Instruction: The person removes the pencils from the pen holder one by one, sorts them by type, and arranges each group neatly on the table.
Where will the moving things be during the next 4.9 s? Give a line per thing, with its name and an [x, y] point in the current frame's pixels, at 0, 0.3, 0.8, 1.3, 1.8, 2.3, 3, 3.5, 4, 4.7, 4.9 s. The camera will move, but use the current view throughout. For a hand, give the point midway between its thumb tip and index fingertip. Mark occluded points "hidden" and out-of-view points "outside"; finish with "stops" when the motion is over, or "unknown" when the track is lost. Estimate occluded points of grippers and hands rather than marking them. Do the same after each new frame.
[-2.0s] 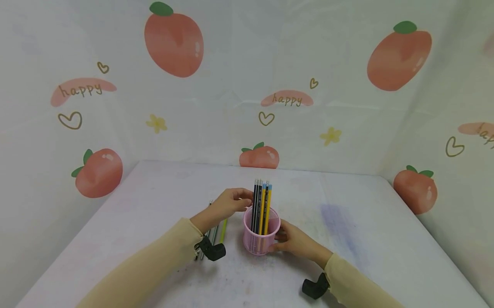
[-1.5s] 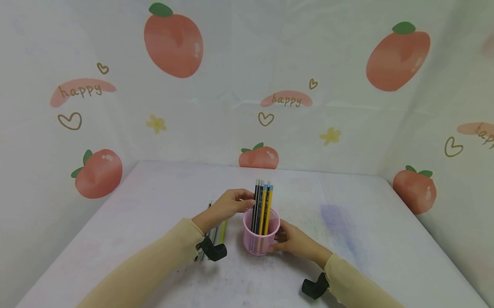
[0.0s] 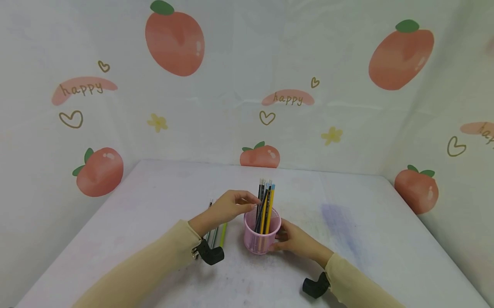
black and silver striped pencil: [259, 213] [259, 213] [259, 213] [259, 213] [259, 213] [259, 213] [260, 212] [255, 198] [241, 180] [215, 196] [208, 200]
dark navy pencil with white eraser: [261, 214] [263, 214] [265, 216] [267, 219] [272, 227] stops
left hand: [255, 207] [256, 208] [259, 211] [263, 216] [254, 198] [258, 197] [260, 203] [253, 186] [235, 165] [212, 180] [205, 185]

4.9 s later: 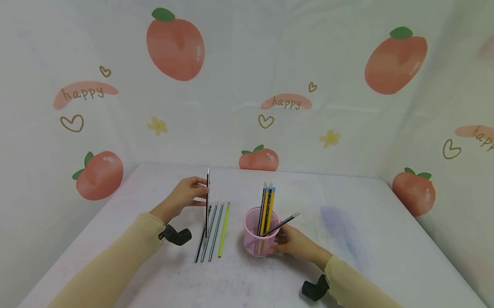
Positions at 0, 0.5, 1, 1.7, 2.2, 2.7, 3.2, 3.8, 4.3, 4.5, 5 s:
black and silver striped pencil: [208, 203] [198, 222] [196, 231] stops
left hand: [205, 187] [199, 204] [200, 214] [199, 215] [200, 215] [200, 206] [228, 193] [260, 197] [264, 201] stops

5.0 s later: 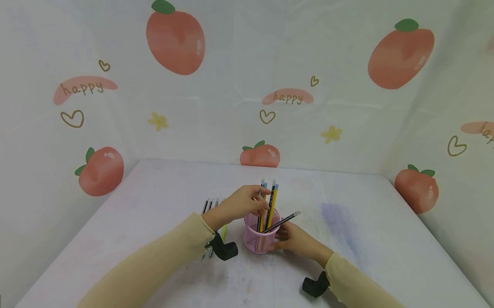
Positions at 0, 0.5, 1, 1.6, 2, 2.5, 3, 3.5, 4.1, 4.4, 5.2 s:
black pencil with white lettering: [269, 213] [272, 213] [273, 213] [270, 214] [266, 212] [252, 188] [224, 183] [202, 196] [192, 218] [191, 226] [192, 225]
left hand: [267, 200] [271, 206] [274, 209] [271, 210] [267, 203] [247, 175] [218, 165] [199, 178] [194, 203] [193, 210] [193, 210]

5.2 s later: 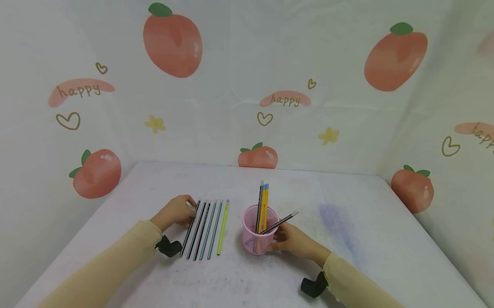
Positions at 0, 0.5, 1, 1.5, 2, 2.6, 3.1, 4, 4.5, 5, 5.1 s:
dark striped pencil: [259, 214] [259, 214] [259, 214] [259, 214] [259, 214] [259, 214] [259, 214] [259, 213] [256, 210] [247, 188] [244, 182]
left hand: [191, 212] [192, 214] [193, 214] [192, 214] [191, 208] [224, 187] [250, 190] [258, 203] [255, 199] [242, 176] [239, 170]

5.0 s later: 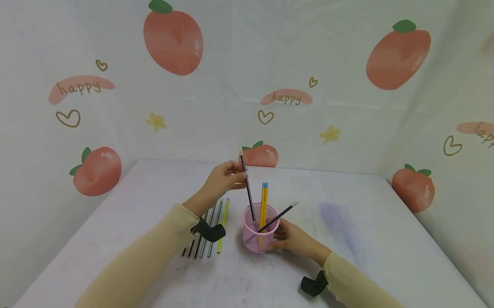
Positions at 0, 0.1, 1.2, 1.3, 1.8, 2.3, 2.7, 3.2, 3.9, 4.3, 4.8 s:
dark striped pencil: [248, 187] [245, 180] [200, 199] [198, 202] [186, 218] [184, 225] stops
left hand: [243, 174] [239, 169] [199, 180] [197, 184] [188, 202] [187, 210] [187, 211] [187, 211] [188, 211] [187, 211] [197, 190]

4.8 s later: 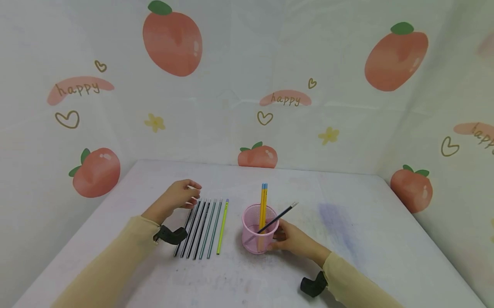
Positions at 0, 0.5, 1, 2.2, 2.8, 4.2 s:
dark navy pencil with white eraser: [272, 222] [272, 222] [272, 222] [272, 223] [269, 218] [199, 193]
left hand: [196, 191] [235, 191] [259, 206] [277, 221] [273, 215] [199, 178]

